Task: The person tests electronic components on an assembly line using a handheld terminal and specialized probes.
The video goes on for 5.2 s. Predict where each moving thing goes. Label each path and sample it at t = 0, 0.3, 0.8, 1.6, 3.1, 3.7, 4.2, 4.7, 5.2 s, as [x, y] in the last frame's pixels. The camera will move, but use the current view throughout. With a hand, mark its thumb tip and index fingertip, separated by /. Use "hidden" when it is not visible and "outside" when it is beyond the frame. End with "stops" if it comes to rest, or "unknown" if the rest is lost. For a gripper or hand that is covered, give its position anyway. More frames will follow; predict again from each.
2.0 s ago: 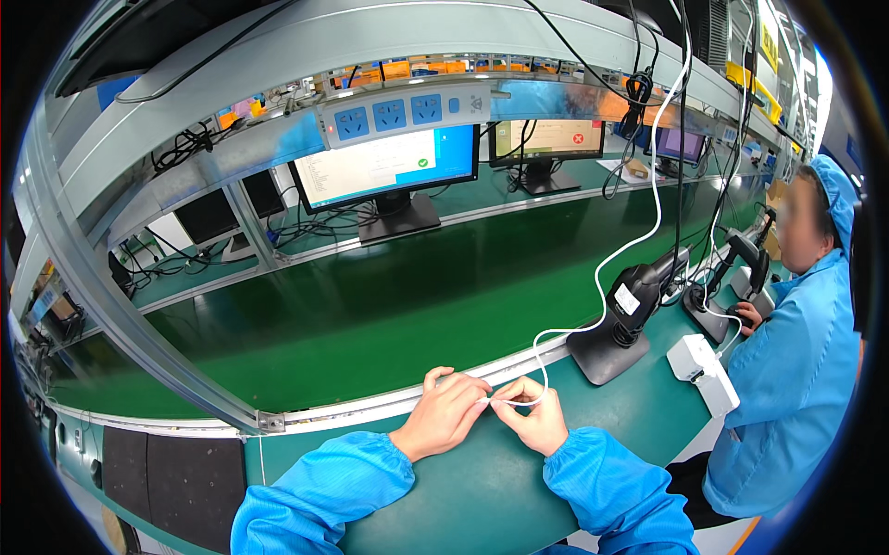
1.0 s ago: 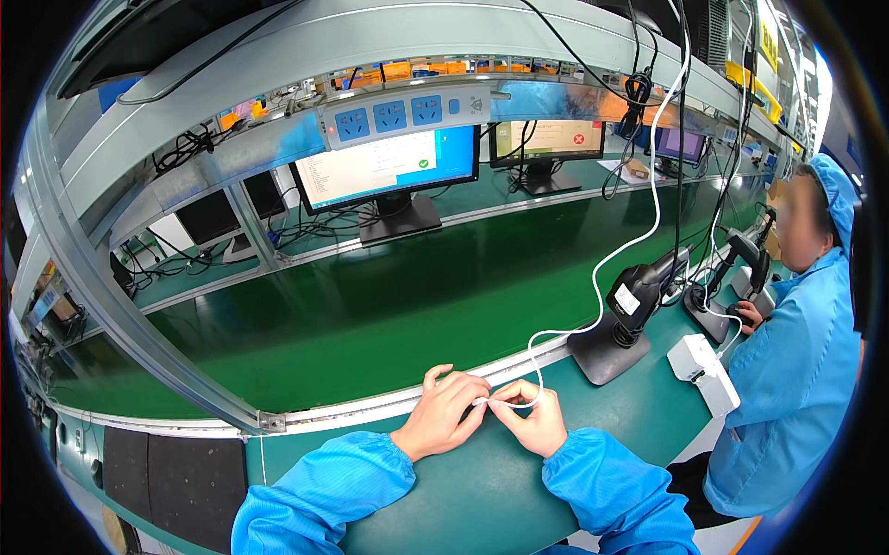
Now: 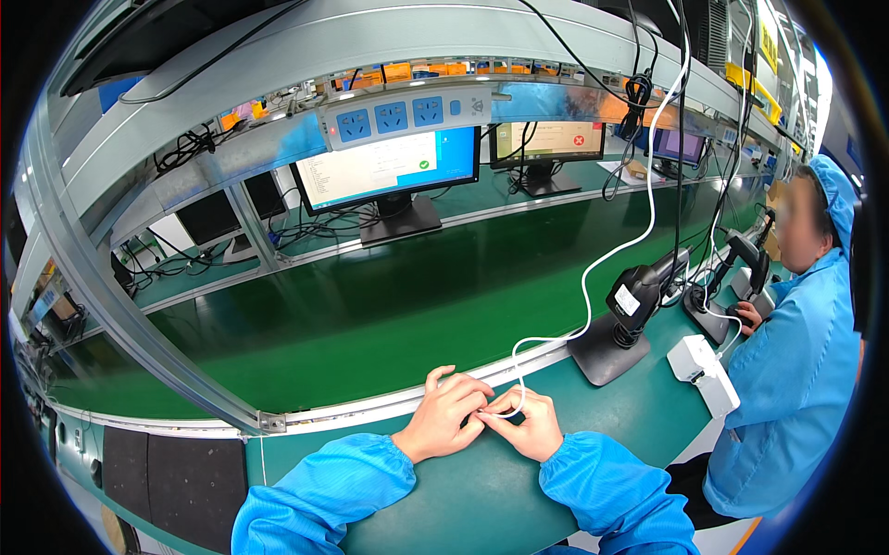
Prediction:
white USB cable: [585, 279] [580, 277] [589, 273] [583, 269] [567, 272] [580, 271] [587, 274] [592, 276] [584, 276]
left hand: [481, 415]/[481, 410] [476, 414]/[480, 414] [478, 409]/[483, 403] [485, 398]/[489, 385] [460, 420]/[461, 407] [469, 420]/[466, 409] [473, 419]/[472, 406] [475, 421]/[474, 408] [470, 427]/[469, 417]
right hand: [480, 418]/[491, 413] [480, 420]/[489, 415] [488, 409]/[497, 406] [489, 396]/[495, 391] [477, 417]/[480, 413] [490, 400]/[496, 398] [481, 412]/[485, 407] [486, 414]/[490, 410] [479, 421]/[481, 413]

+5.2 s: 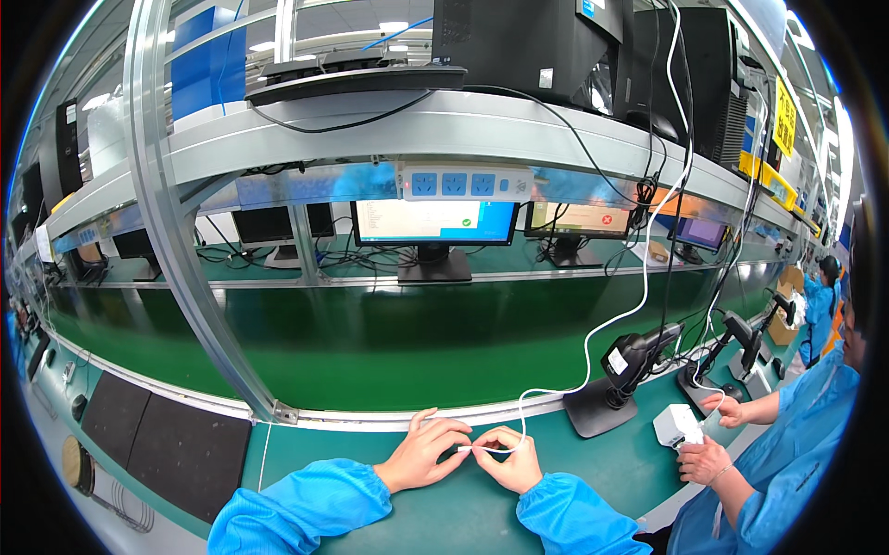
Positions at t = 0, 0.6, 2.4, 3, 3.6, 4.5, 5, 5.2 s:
white USB cable: [586, 340] [583, 343] [570, 335] [569, 331] [574, 338] [554, 332] stops
left hand: [464, 455]/[465, 445] [460, 458]/[460, 448] [463, 463]/[459, 455] [460, 458]/[455, 452] [455, 460]/[455, 452] stops

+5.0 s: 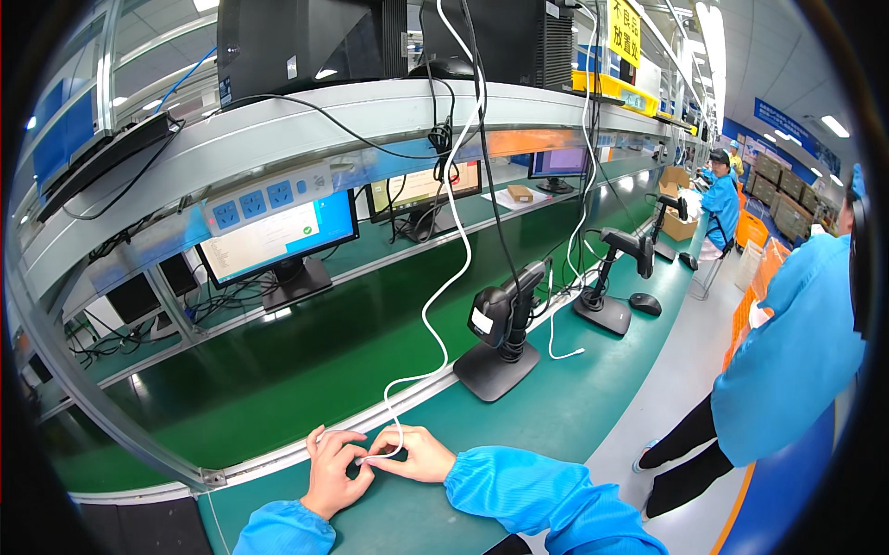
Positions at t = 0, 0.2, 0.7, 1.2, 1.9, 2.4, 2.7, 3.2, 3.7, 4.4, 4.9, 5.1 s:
white USB cable: [424, 312] [423, 310] [425, 305] [430, 303] [442, 308] [433, 307] [444, 301] [439, 302] [450, 300] [440, 298] [433, 299] [450, 300]
left hand: [366, 465]/[362, 458] [368, 466]/[366, 458] [371, 462]/[367, 454] [374, 459]/[367, 453] [372, 456]/[366, 450] [369, 456]/[363, 448] [376, 453]/[370, 446] [372, 454]/[368, 445] [366, 451]/[360, 441] [375, 455]/[370, 448] [361, 454]/[345, 429] [364, 454]/[349, 430]
right hand: [372, 461]/[373, 454] [373, 461]/[374, 454] [379, 451]/[376, 447] [379, 448]/[379, 442] [380, 451]/[381, 446] [383, 452]/[371, 436] [386, 447]/[383, 440] [386, 446]/[383, 440] [390, 446]/[378, 436] [386, 447]/[380, 440] [386, 448]/[383, 444] [385, 455]/[384, 449]

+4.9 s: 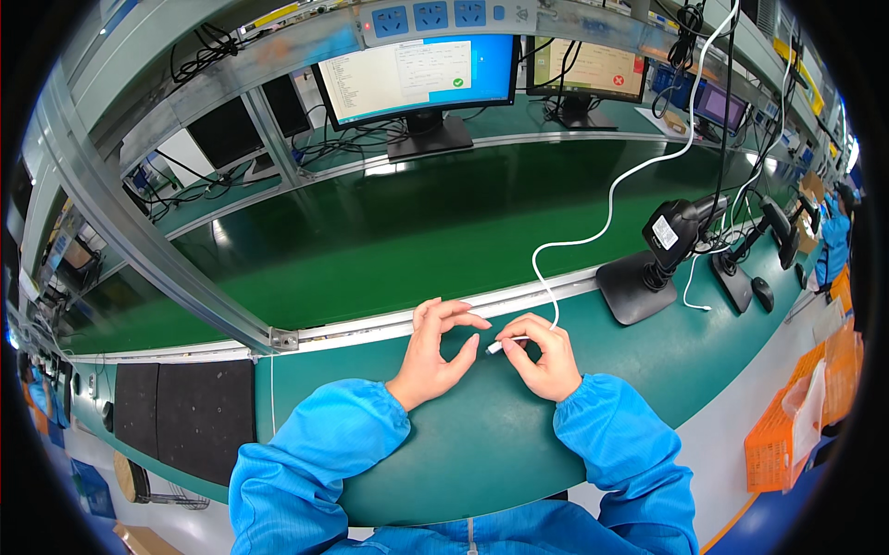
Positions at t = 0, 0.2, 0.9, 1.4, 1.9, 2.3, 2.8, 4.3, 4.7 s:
white USB cable: [611, 189] [629, 196] [625, 195] [625, 194] [625, 196] [624, 195] [626, 195] [614, 188] [615, 188]
left hand: [472, 340]/[468, 308] [476, 342]/[472, 310] [486, 351]/[483, 329] [486, 352]/[483, 328] [487, 351]/[484, 330] stops

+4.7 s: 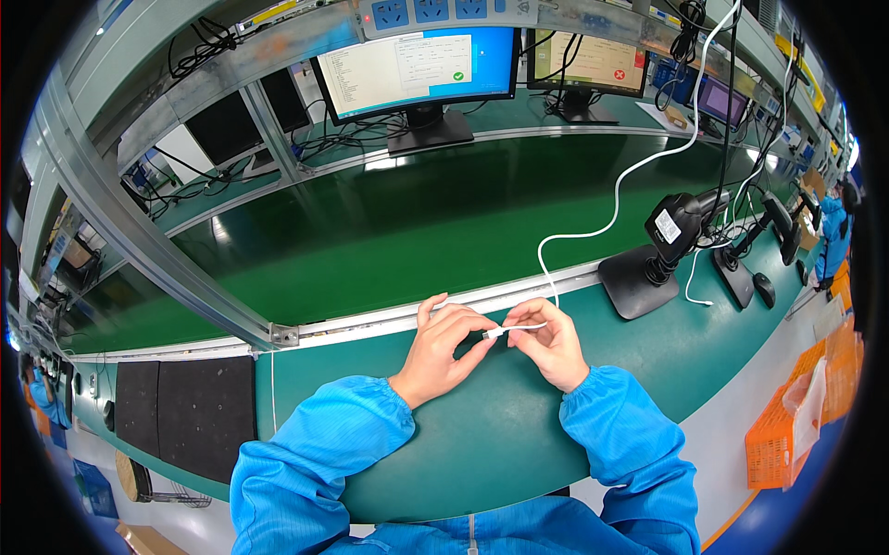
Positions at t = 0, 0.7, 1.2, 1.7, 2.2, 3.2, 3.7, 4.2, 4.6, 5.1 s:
white USB cable: [618, 182] [614, 184] [598, 187] [598, 185] [594, 182] [576, 179] [588, 174] [581, 174] stops
left hand: [489, 342]/[490, 330] [492, 345]/[490, 332] [488, 351]/[487, 338] [488, 347]/[489, 335] [469, 323]/[473, 318] [475, 346]/[478, 327] [457, 332]/[449, 282] [390, 249]/[371, 224] [370, 227]/[350, 209] [381, 213]/[357, 195]
right hand: [510, 336]/[510, 316] [501, 340]/[503, 325] [494, 344]/[492, 328] [494, 338]/[492, 324] [490, 344]/[495, 339] [480, 333]/[482, 326] [490, 317]/[492, 313] [486, 318]/[486, 316] stops

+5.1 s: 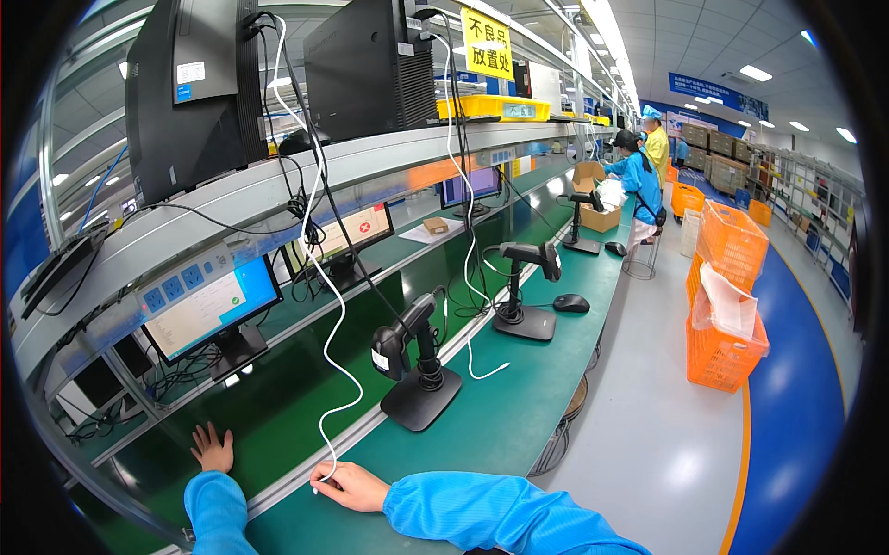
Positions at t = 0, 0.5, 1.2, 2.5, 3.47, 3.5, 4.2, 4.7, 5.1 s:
white USB cable: [326, 351] [325, 353] [328, 352] [330, 352] [353, 355] stops

